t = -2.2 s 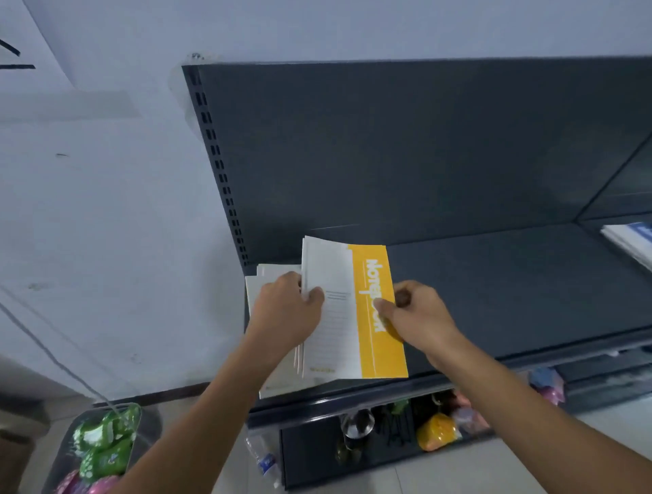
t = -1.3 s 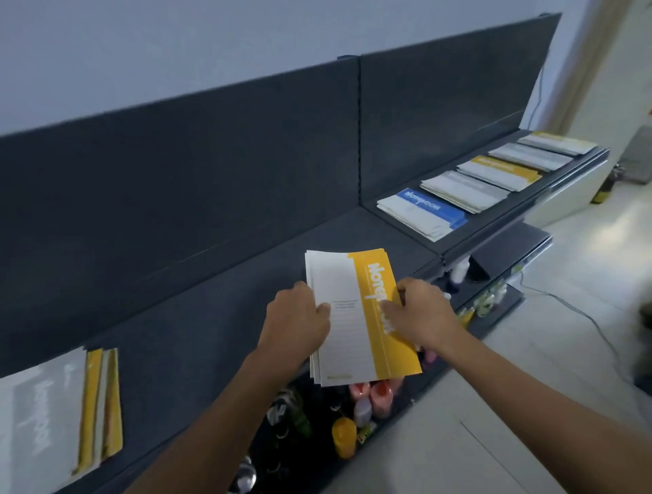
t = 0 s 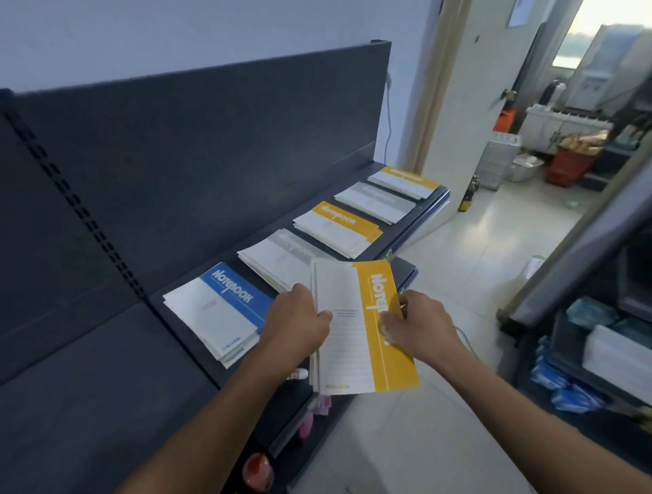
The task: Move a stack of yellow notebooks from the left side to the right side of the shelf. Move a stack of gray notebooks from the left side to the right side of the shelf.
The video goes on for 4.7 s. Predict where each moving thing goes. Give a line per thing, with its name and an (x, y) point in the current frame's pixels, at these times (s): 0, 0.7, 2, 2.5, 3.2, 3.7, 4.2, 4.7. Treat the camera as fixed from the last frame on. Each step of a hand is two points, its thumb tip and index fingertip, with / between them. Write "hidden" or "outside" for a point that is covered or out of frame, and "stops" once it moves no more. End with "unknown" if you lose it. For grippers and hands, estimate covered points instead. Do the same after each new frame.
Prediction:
stack of yellow notebooks: (361, 326) (396, 277) (328, 248) (325, 251) (316, 238) (316, 238) hidden hidden
left hand: (328, 306)/(309, 302) (408, 247)/(395, 250) (327, 222)/(310, 218) (328, 222)/(312, 218) (319, 247)/(302, 247) (228, 413)/(199, 426) outside unknown
right hand: (385, 311)/(393, 308) (445, 246)/(449, 247) (350, 208)/(351, 205) (350, 210)/(350, 203) (336, 236)/(323, 231) (246, 365)/(228, 361) outside unknown

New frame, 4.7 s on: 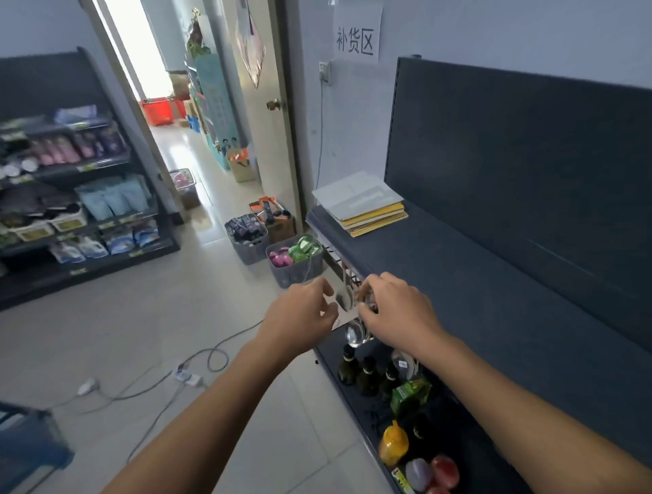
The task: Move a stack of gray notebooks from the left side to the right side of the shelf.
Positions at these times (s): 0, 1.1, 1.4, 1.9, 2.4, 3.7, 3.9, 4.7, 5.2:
stack of gray notebooks: (357, 195) (357, 195) (357, 195) (357, 195) (352, 198) (355, 190) (362, 188) (388, 234) (449, 359)
left hand: (335, 300)/(332, 291) (299, 196)/(303, 198) (326, 183)/(330, 184) (348, 177)/(350, 174) (351, 183)/(354, 175) (355, 169)/(360, 164) (361, 169)/(363, 164) (395, 206)/(394, 201) (464, 313)/(466, 303)
right hand: (359, 299)/(363, 293) (332, 208)/(337, 205) (348, 200)/(354, 198) (371, 199)/(376, 204) (363, 195)/(367, 206) (367, 194)/(372, 204) (375, 189)/(381, 193) (406, 238)/(410, 249) (483, 391)/(480, 411)

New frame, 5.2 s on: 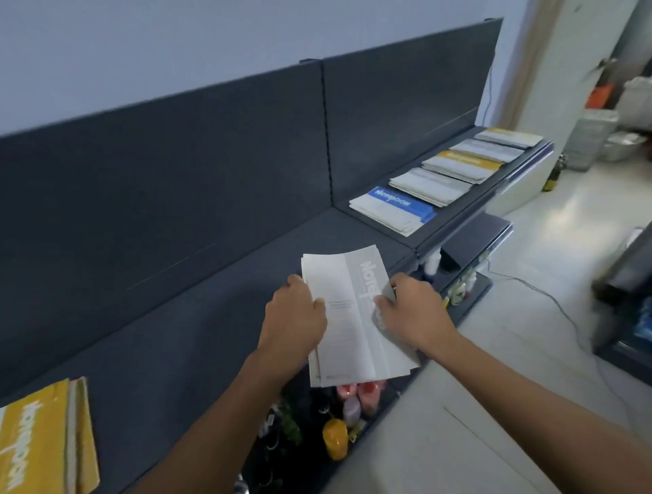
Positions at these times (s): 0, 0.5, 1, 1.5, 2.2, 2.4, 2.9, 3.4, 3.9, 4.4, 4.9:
stack of gray notebooks: (354, 316) (460, 274) (510, 221) (561, 194) (575, 151) (557, 144) (506, 144) (494, 148) stops
left hand: (317, 295)/(305, 292) (430, 248)/(416, 244) (482, 198)/(470, 197) (540, 173)/(528, 170) (554, 137)/(545, 137) (536, 132)/(528, 132) (490, 139)/(481, 142) (480, 144)/(471, 146) (484, 139)/(478, 140) (489, 139)/(478, 141) (480, 165)/(469, 170)
right hand: (379, 293)/(394, 297) (487, 259)/(498, 268) (535, 209)/(543, 216) (585, 182)/(589, 188) (591, 142)/(590, 145) (571, 134)/(571, 136) (512, 131)/(509, 132) (498, 135)/(493, 131) (500, 133)/(498, 131) (497, 137)/(488, 137) (476, 158)/(466, 159)

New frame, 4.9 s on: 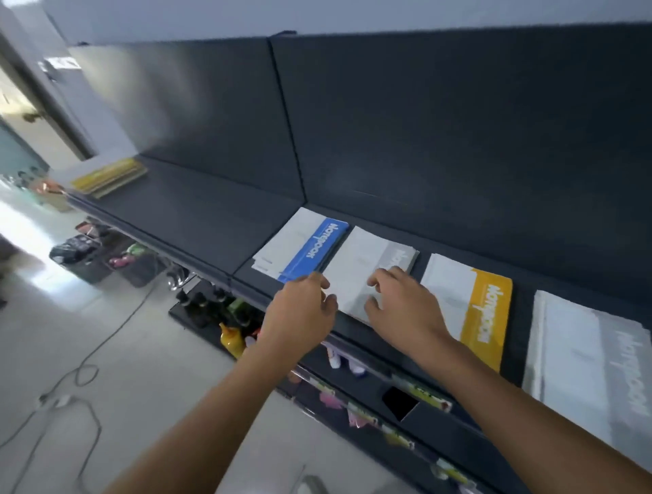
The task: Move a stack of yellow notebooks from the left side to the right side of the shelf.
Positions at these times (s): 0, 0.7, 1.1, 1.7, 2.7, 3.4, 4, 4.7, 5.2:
stack of yellow notebooks: (97, 173) (97, 173) (97, 173) (97, 173) (97, 173) (97, 173) (90, 170) (83, 169) (86, 160)
left hand: (332, 291)/(327, 282) (76, 268)/(79, 267) (36, 244)/(41, 241) (8, 214)/(14, 213) (61, 160)/(70, 158) (92, 159)/(94, 157) (87, 161)/(92, 159) (81, 161)/(76, 160) (81, 147)/(84, 150)
right hand: (370, 290)/(369, 278) (108, 255)/(114, 251) (70, 228)/(74, 225) (44, 203)/(47, 201) (84, 170)/(91, 168) (103, 172)/(111, 177) (93, 166)/(105, 175) (92, 166)/(99, 174) (93, 156)/(103, 168)

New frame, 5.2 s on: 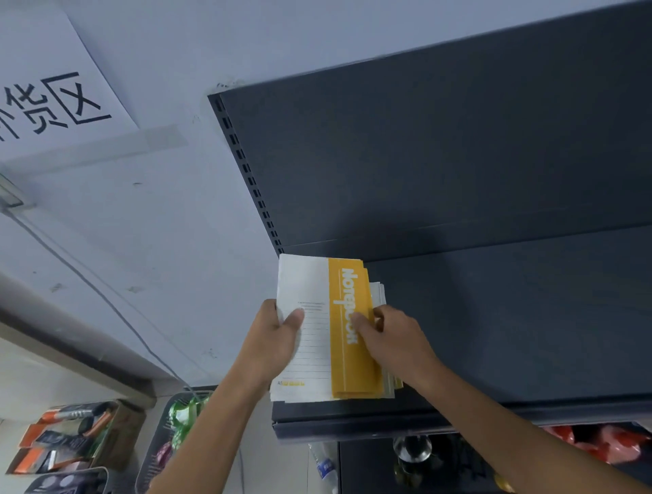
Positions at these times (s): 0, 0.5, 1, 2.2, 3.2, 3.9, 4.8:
stack of yellow notebooks: (326, 327) (441, 339) outside outside hidden outside outside
left hand: (298, 304)/(295, 310) (399, 305)/(388, 295) outside/(606, 315) outside outside outside outside
right hand: (352, 309)/(367, 322) (475, 325)/(493, 349) outside outside unknown

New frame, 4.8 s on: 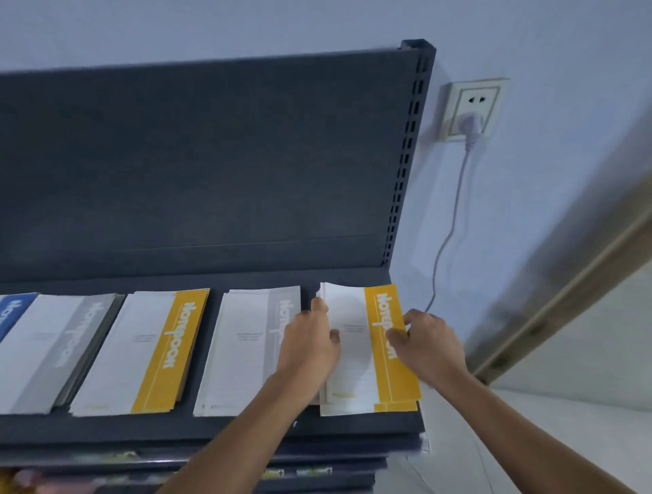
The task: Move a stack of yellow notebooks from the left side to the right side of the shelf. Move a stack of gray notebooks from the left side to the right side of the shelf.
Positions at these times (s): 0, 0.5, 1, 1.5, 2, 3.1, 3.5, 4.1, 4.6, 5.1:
stack of yellow notebooks: (366, 348) (364, 351) (347, 334) (347, 334) hidden hidden hidden hidden hidden hidden
left hand: (334, 324)/(324, 299) (331, 331)/(320, 316) (266, 337)/(259, 322) outside outside outside outside outside outside outside
right hand: (394, 327)/(405, 328) (394, 322)/(407, 324) (313, 321)/(312, 313) (44, 363)/(46, 351) outside outside outside outside outside outside

